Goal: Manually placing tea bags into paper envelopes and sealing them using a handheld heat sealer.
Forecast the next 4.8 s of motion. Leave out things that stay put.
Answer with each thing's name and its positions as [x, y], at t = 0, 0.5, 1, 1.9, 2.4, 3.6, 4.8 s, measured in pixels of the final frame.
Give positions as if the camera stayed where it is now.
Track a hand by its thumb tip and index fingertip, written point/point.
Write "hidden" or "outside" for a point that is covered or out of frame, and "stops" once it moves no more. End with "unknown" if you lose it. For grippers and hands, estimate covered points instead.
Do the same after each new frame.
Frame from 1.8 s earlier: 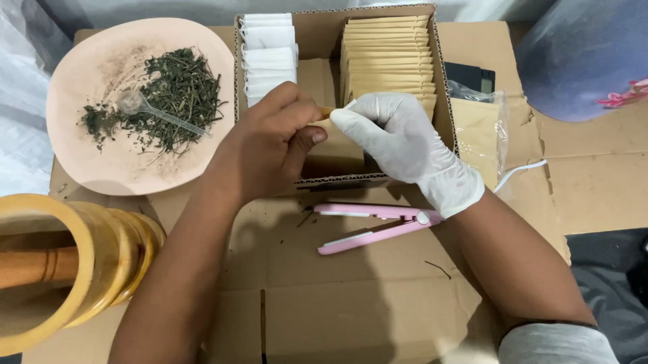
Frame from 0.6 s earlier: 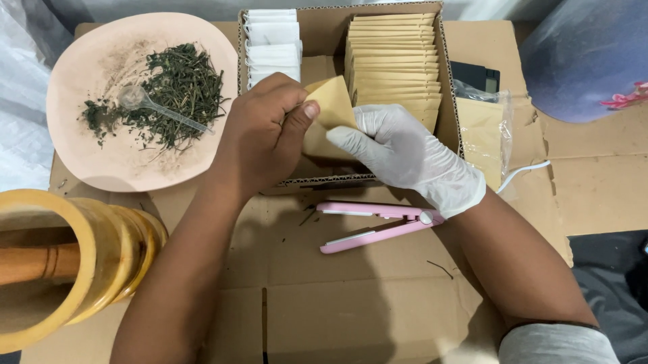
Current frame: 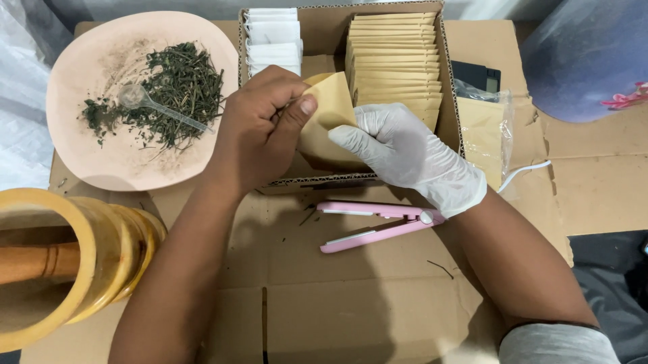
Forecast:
brown paper envelope: [328, 117] [327, 123] [325, 114] [328, 116] [328, 108] [317, 120] [318, 133]
left hand: [308, 99]/[309, 114] [310, 108]/[315, 116] [329, 123]/[298, 145] [329, 124]/[319, 110] [329, 126]/[324, 104] [328, 133]/[325, 118] [312, 143]/[305, 153]
right hand: [333, 131]/[368, 155] [329, 136]/[352, 158] [334, 127]/[369, 152] [330, 144]/[334, 146] [329, 136]/[322, 122] [335, 125]/[373, 147] [339, 128]/[331, 130]

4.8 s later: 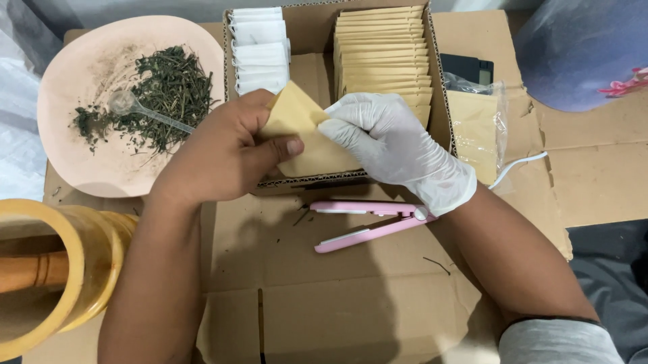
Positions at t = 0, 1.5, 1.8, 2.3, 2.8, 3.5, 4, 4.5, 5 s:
brown paper envelope: [304, 131] [302, 121] [296, 117] [304, 129] [304, 117] [302, 94] [305, 100] [303, 105] [326, 135]
left hand: [299, 142]/[292, 153] [292, 121]/[278, 145] [305, 143]/[293, 155] [301, 141]/[268, 158] [306, 123]/[285, 138] [309, 116]/[266, 56] [289, 103]/[262, 70] [290, 105]/[281, 82] [310, 116]/[301, 123]
right hand: [325, 126]/[318, 128] [325, 113]/[356, 142] [329, 110]/[325, 131] [325, 118]/[332, 139] [322, 117]/[352, 142] [322, 113]/[335, 137] [323, 114]/[315, 120] [320, 126]/[309, 122] [404, 63]/outside

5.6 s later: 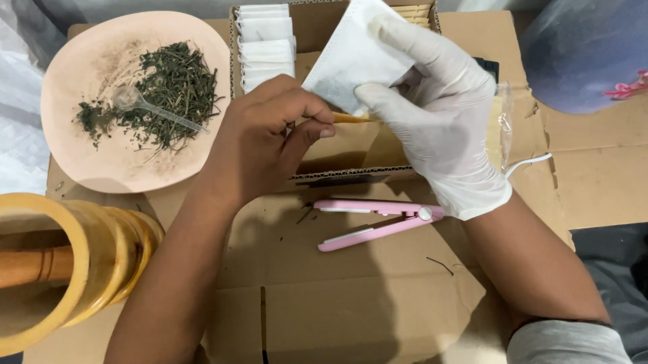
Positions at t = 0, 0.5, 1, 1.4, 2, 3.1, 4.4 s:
brown paper envelope: [349, 142] [346, 144] [347, 141] [351, 140] [348, 135] [339, 130] [343, 136]
white tea bag with string: [356, 59] [359, 59] [363, 58] [369, 61] [369, 73] [378, 90] [373, 82]
left hand: [332, 124]/[329, 125] [320, 113]/[329, 124] [330, 112]/[325, 111] [331, 112]/[325, 115] [330, 108]/[322, 111] [319, 107]/[308, 95] [319, 112]/[309, 100]
right hand: [365, 89]/[387, 28] [363, 89]/[394, 16] [359, 90]/outside [364, 95]/outside [359, 98]/outside [343, 121]/[362, 8] [354, 88]/[340, 100]

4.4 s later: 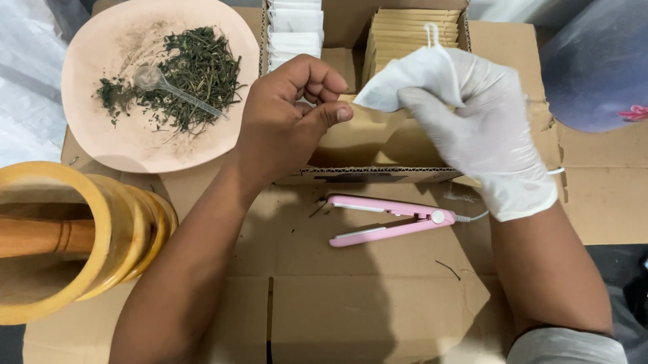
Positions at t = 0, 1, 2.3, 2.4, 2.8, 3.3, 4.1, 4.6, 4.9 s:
brown paper envelope: [371, 133] [368, 140] [372, 139] [368, 138] [373, 138] [370, 123] [379, 123] [380, 97] [379, 110]
white tea bag with string: [413, 80] [423, 102] [408, 97] [403, 106] [398, 99] [403, 93] [413, 106] [439, 80] [426, 108]
left hand: [348, 107]/[340, 94] [350, 111]/[343, 95] [354, 112]/[348, 98] [354, 110]/[347, 97] [353, 115]/[348, 105] [363, 125]/[354, 96] [364, 109]/[353, 130] [339, 130]/[369, 64] [353, 138]/[377, 79]
right hand: [393, 85]/[377, 96] [389, 120]/[385, 110] [391, 110]/[384, 115] [383, 143]/[378, 55] [393, 99]/[383, 68] [372, 111]/[380, 101] [393, 132]/[392, 46] [416, 91]/[417, 22] [399, 130]/[391, 34]

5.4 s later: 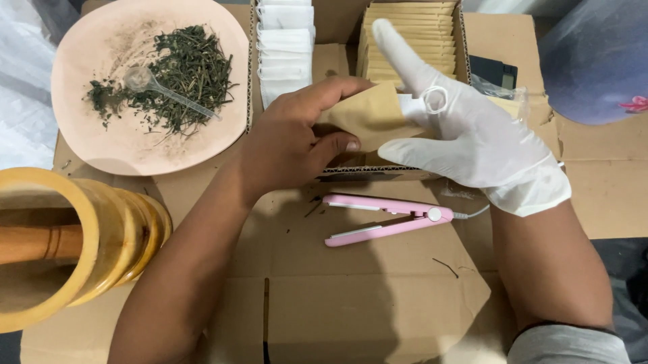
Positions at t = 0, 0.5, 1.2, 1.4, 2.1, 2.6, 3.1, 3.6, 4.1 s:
brown paper envelope: [371, 115] [369, 116] [367, 107] [363, 101] [359, 95] [363, 103] [364, 109] [359, 95] [366, 107]
white tea bag with string: [411, 107] [415, 102] [420, 98] [411, 87] [426, 62] [414, 90] [412, 90] [410, 66] hidden
left hand: [355, 141]/[367, 86] [350, 153]/[366, 93] [357, 125]/[353, 118] [353, 113]/[338, 122] [350, 107]/[349, 106] [353, 111]/[357, 106] [348, 116]/[363, 103] [339, 105]/[342, 100] [348, 109]/[355, 109]
right hand: [387, 146]/[379, 24] [385, 137]/[377, 21] [380, 112]/[391, 12] [378, 114]/[408, 13] [399, 88]/outside [377, 122]/[392, 26] [388, 115]/[398, 8] [381, 111]/outside [388, 115]/[384, 14]

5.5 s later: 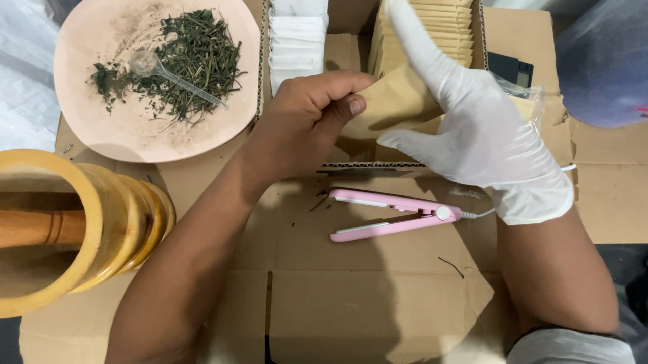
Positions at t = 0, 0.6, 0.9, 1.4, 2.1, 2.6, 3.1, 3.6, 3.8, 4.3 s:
brown paper envelope: [393, 107] [387, 104] [395, 91] [395, 84] [393, 92] [390, 98] [381, 88] [385, 87] [379, 94] [380, 88]
left hand: [360, 101]/[380, 106] [358, 98]/[386, 76] [361, 97]/[380, 56] [363, 155]/[379, 61] [352, 145]/[366, 74] [369, 128]/[374, 102] [362, 105]/[348, 109] [368, 114]/[355, 111] [365, 114]/[342, 117] [360, 104]/[360, 99]
right hand: [389, 132]/[395, 4] [392, 112]/outside [395, 98]/outside [403, 95]/outside [404, 111]/[430, 2] [405, 110]/outside [397, 100]/outside [403, 97]/outside [401, 104]/[416, 7] [395, 76]/[432, 5]

